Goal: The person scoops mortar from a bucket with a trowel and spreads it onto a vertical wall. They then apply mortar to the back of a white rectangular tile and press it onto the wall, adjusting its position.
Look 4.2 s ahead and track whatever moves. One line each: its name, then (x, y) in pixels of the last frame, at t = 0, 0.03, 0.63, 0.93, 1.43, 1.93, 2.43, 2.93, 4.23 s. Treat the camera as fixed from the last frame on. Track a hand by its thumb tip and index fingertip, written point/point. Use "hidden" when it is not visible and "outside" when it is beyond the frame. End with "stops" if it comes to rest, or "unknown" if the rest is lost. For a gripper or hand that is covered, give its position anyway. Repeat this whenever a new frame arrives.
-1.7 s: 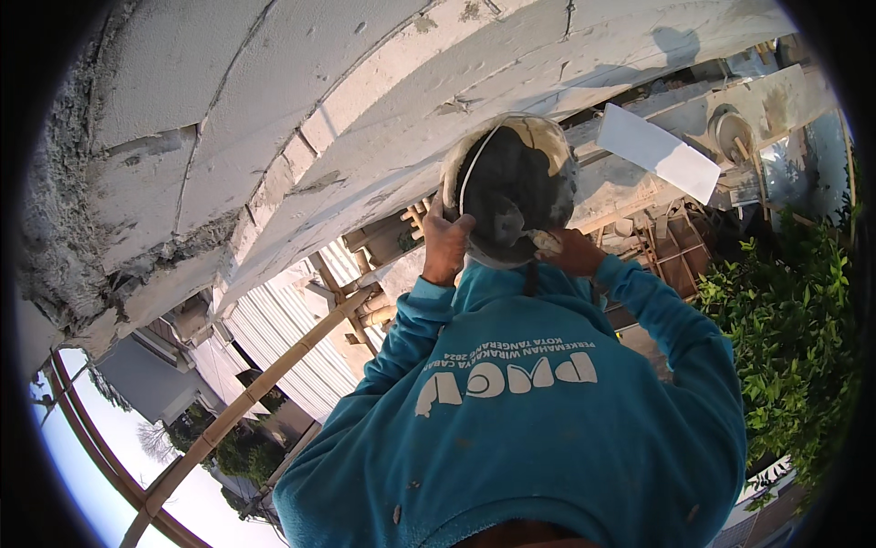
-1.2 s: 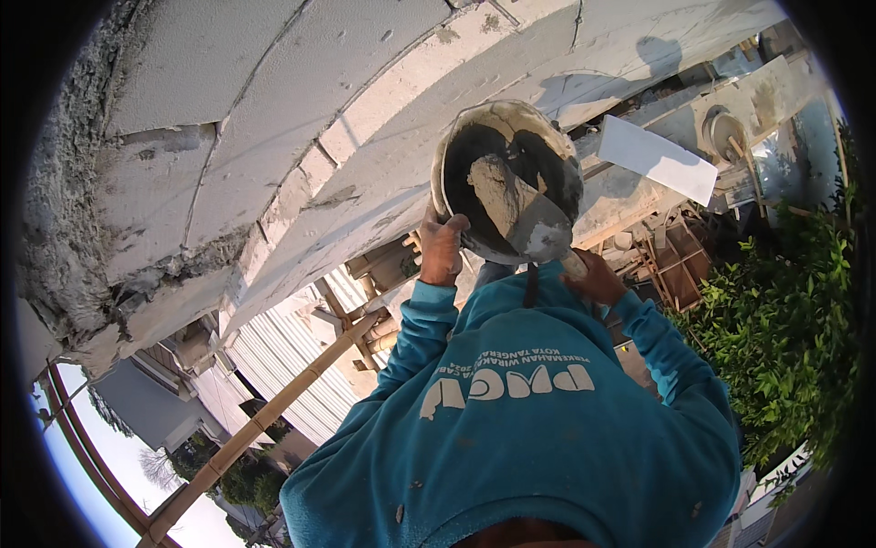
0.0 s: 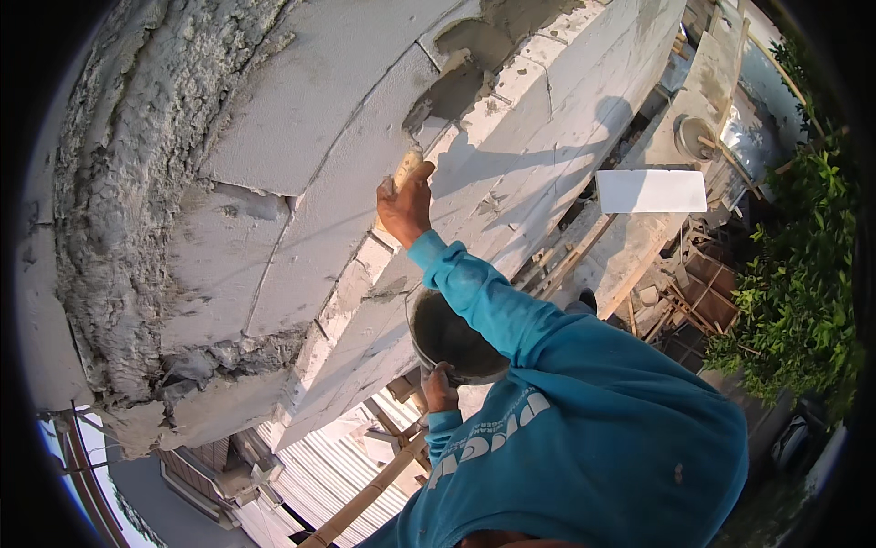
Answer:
metal trowel with wooden handle: (430, 123) (427, 123) (442, 136) (462, 100) (435, 129) (414, 151) (407, 127) (430, 153) (414, 147)
left hand: (448, 369)/(444, 359) (446, 372)/(441, 362) (439, 373)/(438, 366) (441, 364)/(443, 361) (439, 364)/(440, 360) (438, 382)/(435, 376) (440, 383)/(436, 371) (434, 370)/(435, 369) (434, 380)/(435, 378)
right hand: (390, 186)/(417, 175) (384, 184)/(411, 172) (430, 204)/(450, 192) (426, 149)/(449, 140) (409, 206)/(431, 190) (373, 223)/(398, 204) (373, 205)/(401, 179) (401, 214)/(423, 198) (382, 221)/(405, 200)

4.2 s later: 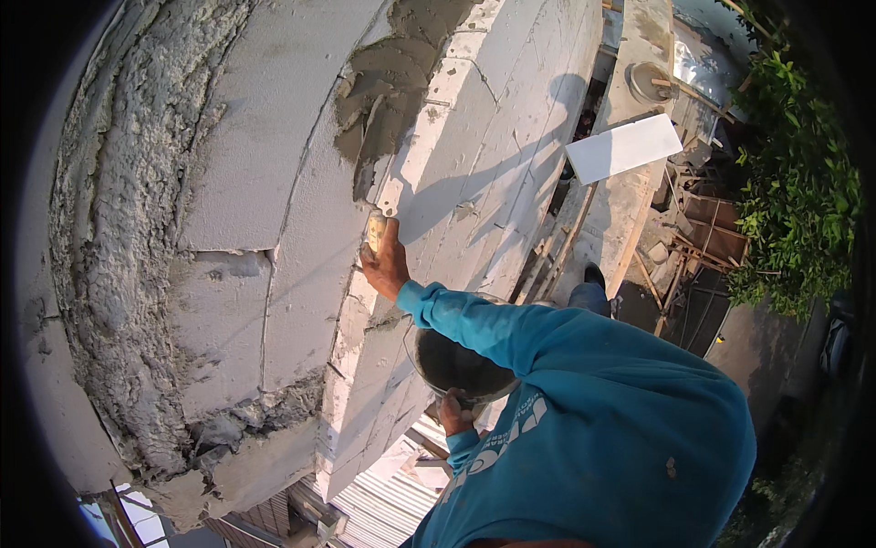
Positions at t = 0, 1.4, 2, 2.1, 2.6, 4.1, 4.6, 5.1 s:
round mortar bucket with wire handle: (465, 356) (472, 340) (487, 338) (482, 348) (462, 367) (483, 308) (488, 308) (494, 294)
metal trowel with wooden handle: (371, 178) (370, 134) (391, 128) (375, 150) (366, 205) (410, 97) (391, 51) (478, 7)
left hand: (460, 397)/(460, 395) (477, 387)/(470, 376) (475, 384)/(469, 376) (477, 394)/(469, 384) (465, 417)/(458, 405) (481, 350)/(474, 344) (488, 353)/(477, 345) (483, 345)/(483, 342)
right hand: (362, 256)/(377, 231) (379, 201)/(393, 171) (404, 188)/(413, 164) (398, 211)/(407, 183) (388, 261)/(397, 238) (397, 160)/(417, 142) (396, 107)/(418, 86) (455, 42)/(467, 38)

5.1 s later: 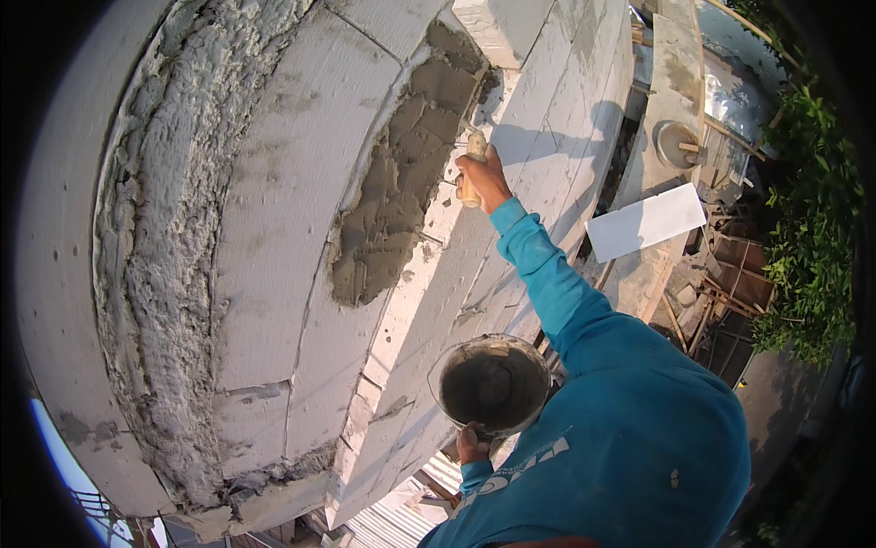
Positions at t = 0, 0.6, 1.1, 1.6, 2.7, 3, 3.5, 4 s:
round mortar bucket with wire handle: (493, 385) (497, 379) (499, 368) (507, 372) (475, 408) (474, 411) (470, 422) (468, 427)
metal trowel with wooden handle: (476, 116) (436, 81) (489, 109) (475, 142) (401, 249) (394, 269) (379, 300) (376, 324)
left hand: (477, 430)/(478, 426) (481, 423)/(480, 420) (485, 414)/(481, 408) (494, 419)/(489, 410) (472, 446)/(466, 439) (469, 452)/(466, 441) (469, 460)/(465, 448) (471, 461)/(466, 452)
right hand: (451, 165)/(465, 155) (427, 135)/(455, 115) (479, 158)/(492, 150) (472, 196)/(482, 188) (386, 296)/(418, 274) (375, 318)/(408, 295) (358, 345)/(397, 320) (358, 369)/(383, 349)

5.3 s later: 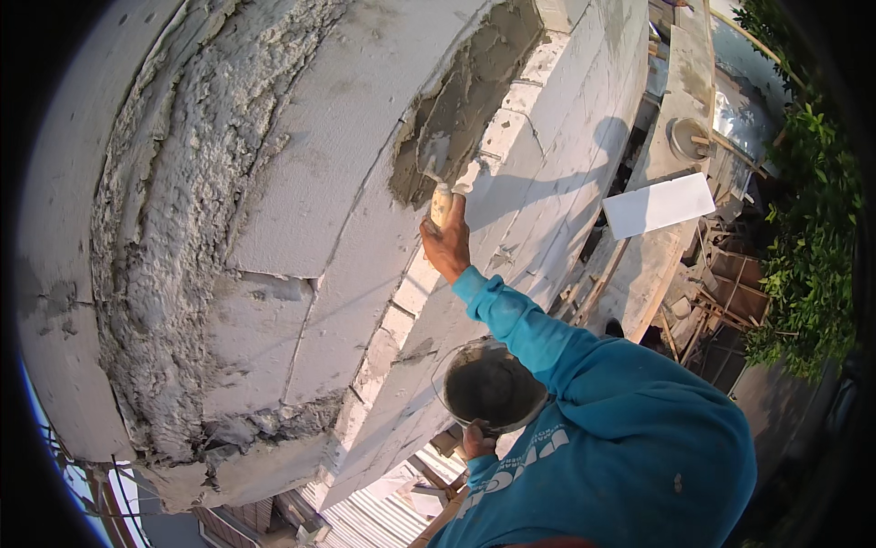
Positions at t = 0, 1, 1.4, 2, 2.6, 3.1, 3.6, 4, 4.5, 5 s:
round mortar bucket with wire handle: (494, 388) (490, 383) (490, 382) (509, 356) (521, 341) (521, 338) (525, 333) (527, 329) (527, 342) (507, 364)
metal trowel with wooden handle: (437, 159) (478, 140) (460, 155) (499, 91) (515, 44) (523, 40) (518, 76) (537, 60) (505, 120) (472, 183)
left hand: (490, 436)/(484, 423) (485, 436)/(478, 423) (485, 430)/(479, 420) (506, 411)/(495, 399) (520, 398)/(511, 385) (518, 383)/(513, 379) (508, 376)/(507, 377) (517, 378)/(513, 370) (510, 397)/(509, 381) (496, 412)/(493, 400)
right hand: (423, 223)/(446, 201) (449, 202)/(465, 184) (455, 210)/(465, 190) (482, 145)/(497, 133) (495, 94)/(506, 83) (514, 74)/(521, 71) (509, 120)/(527, 108) (529, 98)/(537, 94) (503, 169)/(512, 160) (469, 236)/(478, 226)

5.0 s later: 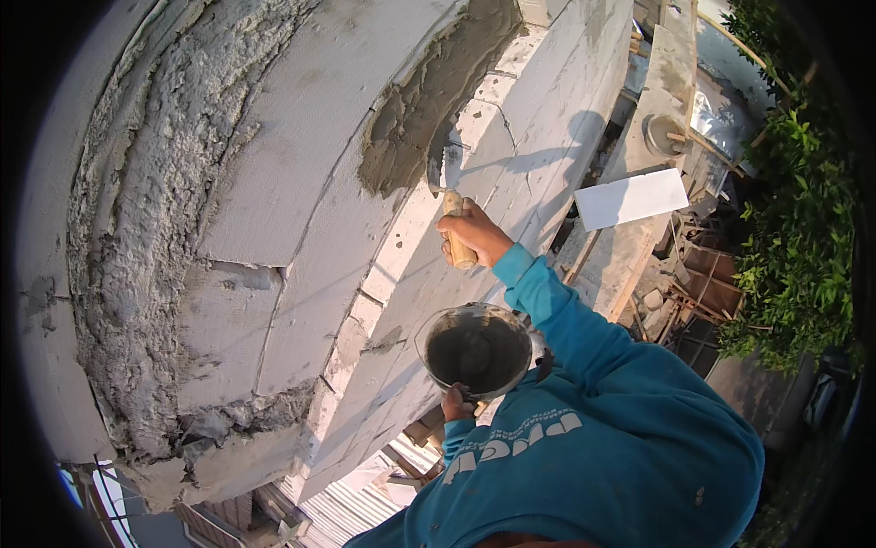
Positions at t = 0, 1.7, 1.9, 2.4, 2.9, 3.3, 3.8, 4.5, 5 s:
round mortar bucket with wire handle: (476, 352) (459, 385) (462, 386) (475, 353) (494, 317) (496, 311) (500, 310) (529, 248) (531, 265)
metal trowel with wooden handle: (442, 171) (353, 241) (342, 267) (483, 274) (542, 291) (550, 295) (513, 325) (579, 176) (573, 33)
left hand: (467, 400)/(463, 388) (467, 424)/(458, 413) (465, 427)/(458, 416) (468, 397)/(465, 388) (474, 351)/(466, 339) (477, 345)/(465, 328) (483, 344)/(466, 320) (511, 286)/(498, 272) (523, 301)/(510, 290)
right hand: (437, 224)/(448, 214) (342, 303)/(359, 285) (351, 330)/(366, 309) (516, 327)/(524, 302) (586, 331)/(592, 311) (582, 302)/(580, 285) (545, 343)/(548, 325) (597, 217)/(603, 204) (585, 57)/(593, 64)

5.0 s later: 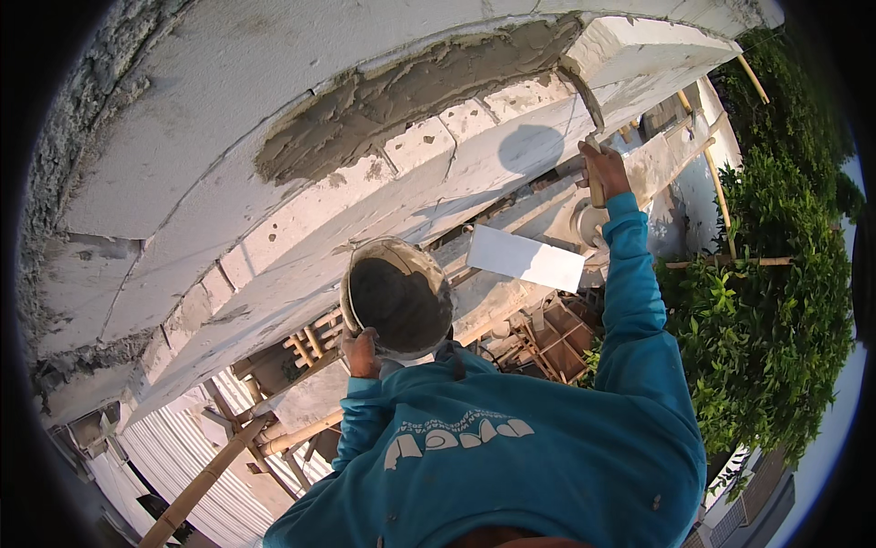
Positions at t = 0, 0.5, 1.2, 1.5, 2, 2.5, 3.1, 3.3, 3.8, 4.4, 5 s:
round mortar bucket with wire handle: (397, 299) (396, 299) (414, 292) (419, 292) (422, 293) (431, 278) (451, 266) (454, 256) (436, 273) (415, 291) (417, 288)
metal trowel with wooden handle: (591, 116) (645, 101) (643, 119) (613, 119) (605, 122) (519, 274) (457, 302) (488, 277) (565, 131) (566, 128) (547, 159)
left hand: (373, 330)/(365, 313) (371, 335)/(365, 323) (387, 323)/(381, 307) (393, 323)/(386, 306) (397, 322)/(388, 307) (404, 307)/(393, 290) (417, 289)/(410, 267) (418, 283)/(410, 261) (403, 299)/(394, 279) (385, 320)/(377, 304) (387, 315)/(378, 299)
right hand: (582, 145)/(584, 154) (646, 125)/(640, 139) (651, 152)/(643, 164) (620, 139)/(616, 154) (612, 150)/(609, 163) (540, 308)/(546, 293) (490, 341)/(486, 330) (505, 328)/(502, 321) (548, 180)/(566, 162) (559, 182)/(571, 162) (563, 215)/(569, 186)

